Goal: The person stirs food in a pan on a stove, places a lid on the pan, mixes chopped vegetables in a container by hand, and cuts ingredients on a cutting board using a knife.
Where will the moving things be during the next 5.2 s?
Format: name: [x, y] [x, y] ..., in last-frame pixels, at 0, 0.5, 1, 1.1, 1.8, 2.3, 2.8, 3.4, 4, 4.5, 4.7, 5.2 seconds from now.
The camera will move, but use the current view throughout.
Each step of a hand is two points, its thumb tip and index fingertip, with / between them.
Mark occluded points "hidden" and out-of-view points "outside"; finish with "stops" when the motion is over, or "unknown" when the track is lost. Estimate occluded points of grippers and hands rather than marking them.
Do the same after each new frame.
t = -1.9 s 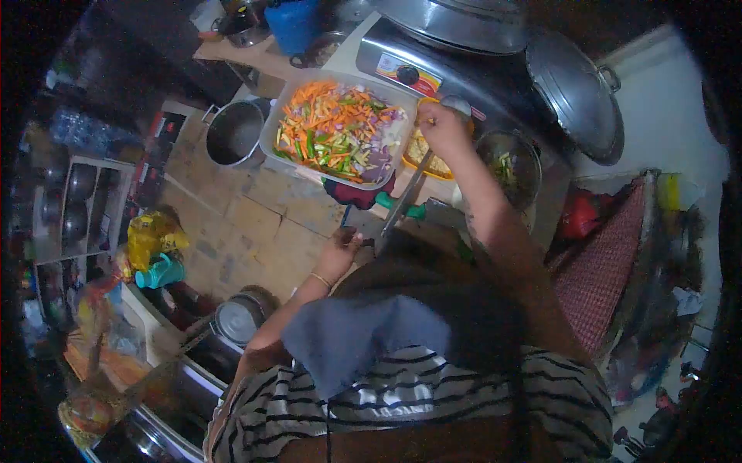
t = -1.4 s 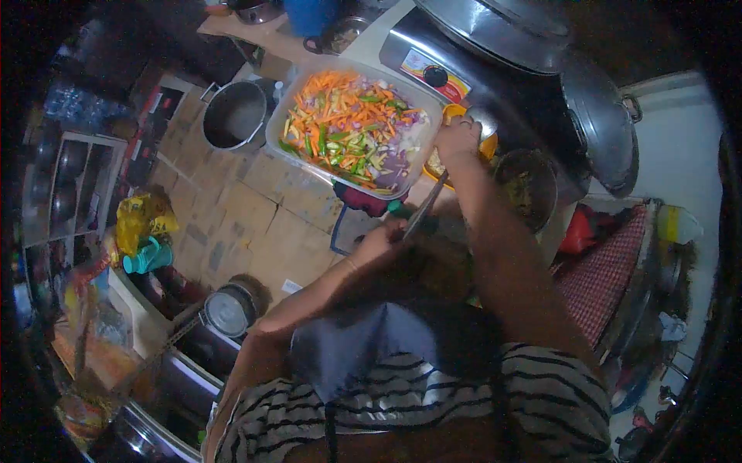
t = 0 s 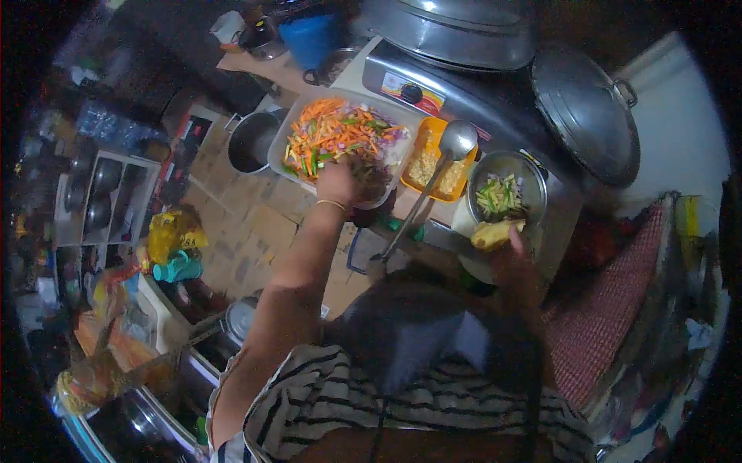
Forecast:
peeled yellow ginger: [494, 235] [481, 250] [481, 265] [482, 267] [493, 275] [507, 286] [515, 294] [511, 292] [514, 286] [521, 295] [520, 299] [526, 307]
green-handled kitchen knife: [438, 236] [438, 236] [438, 236] [438, 236] [438, 236] [438, 236] [438, 236] [438, 236] [438, 236] [437, 233] [445, 239] [493, 271]
steel bowl of chopped vegetables: [507, 193] [507, 193] [507, 193] [507, 193] [507, 193] [507, 193] [504, 195] [473, 153] [449, 141] stops
left hand: [352, 174]/[343, 164] [382, 171]/[382, 154] [380, 186]/[391, 163] [389, 179]/[395, 157] [386, 175]/[382, 168] [507, 191]/[519, 177] [485, 189]/[480, 158] [449, 159]/[444, 155] [443, 212]/[441, 210] [424, 243]/[435, 229] [430, 264]/[439, 247] [498, 302]/[495, 290]
right hand: [501, 238]/[499, 220] [502, 243]/[489, 235] [476, 277]/[497, 253] [478, 280]/[499, 260] [504, 274]/[504, 271] [529, 285]/[522, 275] [535, 290]/[525, 282] [526, 288]/[521, 281] [512, 290]/[514, 282] [531, 288]/[530, 286] [530, 296]/[527, 295] [535, 304]/[529, 300]

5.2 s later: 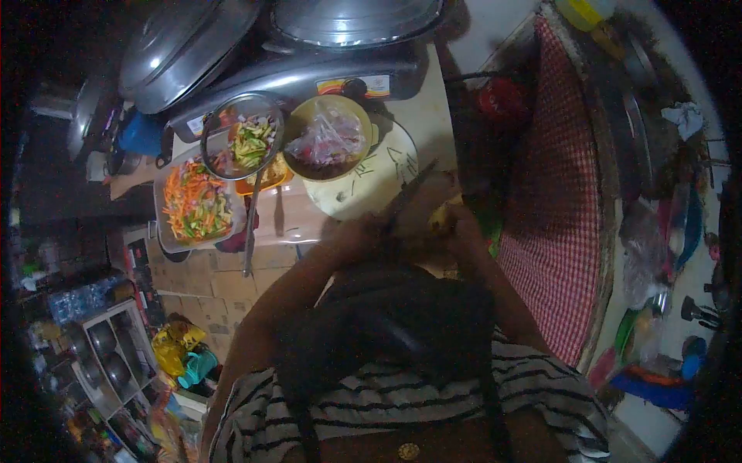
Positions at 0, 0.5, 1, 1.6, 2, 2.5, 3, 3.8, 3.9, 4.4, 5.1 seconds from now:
peeled yellow ginger: [442, 215] [437, 204] [395, 180] [402, 177] [401, 180] [395, 184] [403, 178] [398, 182] [395, 182] [390, 178] [391, 177]
green-handled kitchen knife: [403, 199] [367, 195] [359, 187] [371, 197] [384, 184] [376, 189] [389, 182] [386, 178] [381, 177] [382, 184] [381, 185]
left hand: [384, 235]/[381, 224] [364, 227]/[359, 221] [338, 232]/[336, 226] [339, 240]/[336, 223] [370, 221]/[366, 200] [347, 231]/[343, 223] [371, 219]/[367, 206] [367, 222]/[360, 208] [354, 233]/[349, 218] [360, 225]/[357, 210] [354, 226]/[349, 210]
right hand: [448, 206]/[441, 206] [444, 194]/[437, 193] [387, 189]/[387, 176] [392, 176]/[399, 174] [402, 191]/[413, 185] [393, 179]/[398, 175] [401, 171]/[405, 177] [395, 189]/[401, 179] stops

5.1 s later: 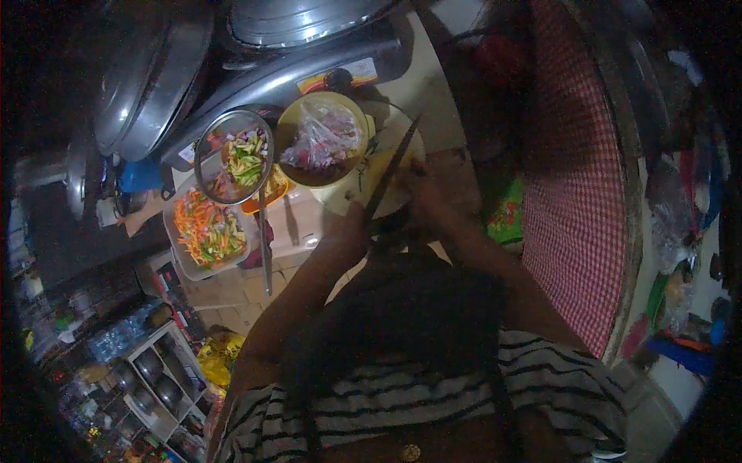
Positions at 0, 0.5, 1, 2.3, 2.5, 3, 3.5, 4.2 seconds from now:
peeled yellow ginger: [397, 166] [391, 168] [392, 169] [386, 169] [385, 171] [380, 183] [378, 170] [383, 169]
green-handled kitchen knife: [390, 171] [397, 170] [401, 165] [402, 165] [404, 165] [364, 173] [331, 201] [337, 208]
left hand: [367, 224]/[359, 208] [384, 218]/[375, 197] [391, 212]/[382, 195] [397, 204]/[391, 190] [395, 204]/[389, 190] [347, 225]/[335, 217] [329, 251]/[315, 245] [333, 259]/[321, 253]
right hand: [400, 174]/[408, 165] [398, 173]/[404, 166] [401, 173]/[412, 166] [398, 176]/[399, 173] [396, 178]/[398, 179] [383, 188]/[382, 177] [368, 199]/[363, 194] [388, 175]/[384, 148]

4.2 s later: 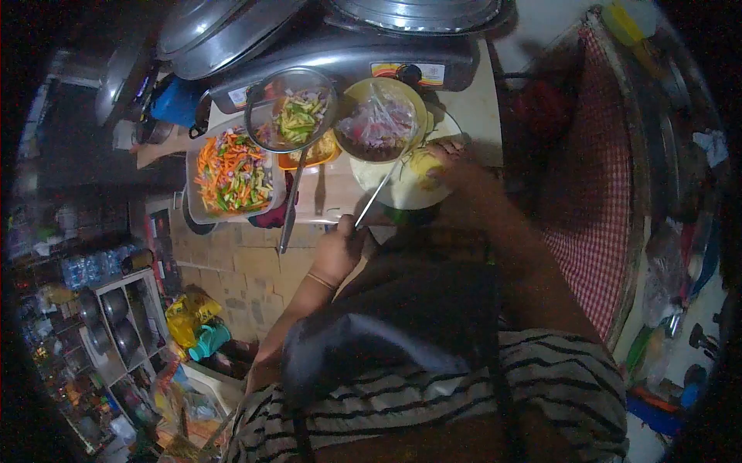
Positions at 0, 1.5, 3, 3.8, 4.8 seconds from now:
peeled yellow ginger: [425, 167] [436, 178] [424, 175] [420, 179] [419, 173]
green-handled kitchen knife: [381, 185] [405, 172] [411, 167] [417, 173] [429, 168]
left hand: [363, 233]/[352, 224] [374, 214]/[373, 213] [394, 221]/[387, 208] [401, 201]/[391, 196] [406, 202]/[402, 193]
right hand: [429, 173]/[431, 148] [427, 195]/[449, 162] [427, 172]/[433, 163] [428, 178]/[433, 170] [428, 182]/[434, 170]

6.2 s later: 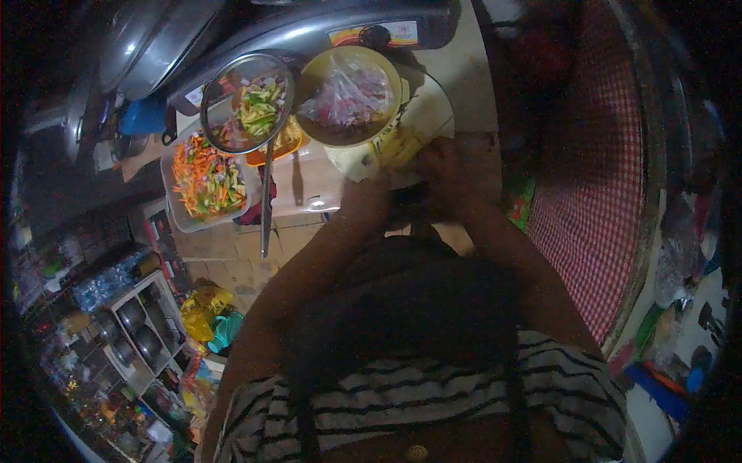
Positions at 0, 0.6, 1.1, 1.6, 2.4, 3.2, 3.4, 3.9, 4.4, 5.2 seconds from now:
green-handled kitchen knife: [415, 150] [420, 153] [420, 157] [423, 159] [430, 164] [375, 151] [376, 157] [399, 153] [411, 148] [335, 163]
left hand: [386, 193]/[383, 184] [396, 184]/[394, 176] [396, 185]/[395, 177] [403, 192]/[398, 178] [419, 194]/[419, 178] [356, 214]/[344, 207] [358, 216]/[346, 197] [374, 209]/[378, 195] [401, 200]/[388, 181] [328, 228]/[315, 220]
right hand: [422, 182]/[420, 155] [432, 173]/[425, 151] [430, 180]/[426, 158] [434, 176]/[429, 153] [429, 183]/[428, 158] [423, 171]/[401, 145] [413, 178]/[409, 141] [413, 165]/[429, 143] [420, 155]/[424, 143] [413, 163]/[417, 139]

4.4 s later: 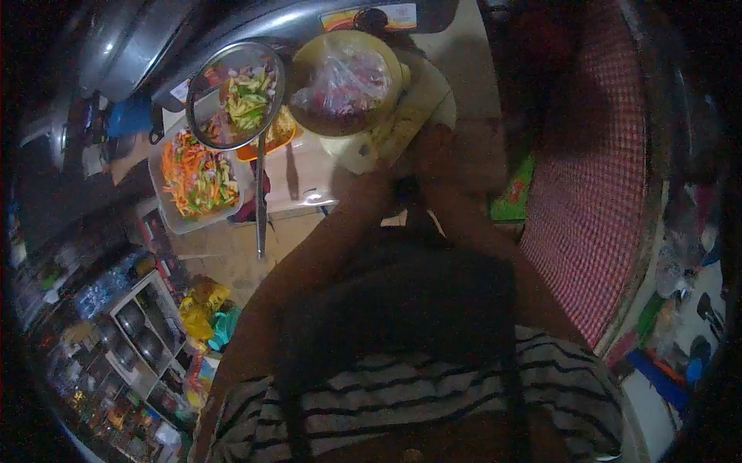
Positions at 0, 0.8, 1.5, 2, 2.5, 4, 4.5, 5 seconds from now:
peeled yellow ginger: [400, 135] [400, 127] [299, 136] hidden hidden [392, 135] [394, 133] [399, 140]
green-handled kitchen knife: [412, 137] [332, 155] [208, 224] [208, 261] [197, 213] [265, 198] [271, 202] [376, 160]
left hand: [403, 191]/[388, 172] [327, 225]/[313, 217] [246, 253]/[240, 247] [234, 272]/[230, 272] [219, 243]/[213, 236] [293, 270]/[272, 260] [299, 267]/[282, 256] [352, 223]/[345, 205]
right hand: [421, 143]/[425, 131] [413, 152]/[417, 127] [316, 161]/[289, 132] [169, 165]/[175, 163] [348, 148]/[348, 147] [402, 145]/[397, 122] [416, 142]/[405, 119] [402, 152]/[412, 123]

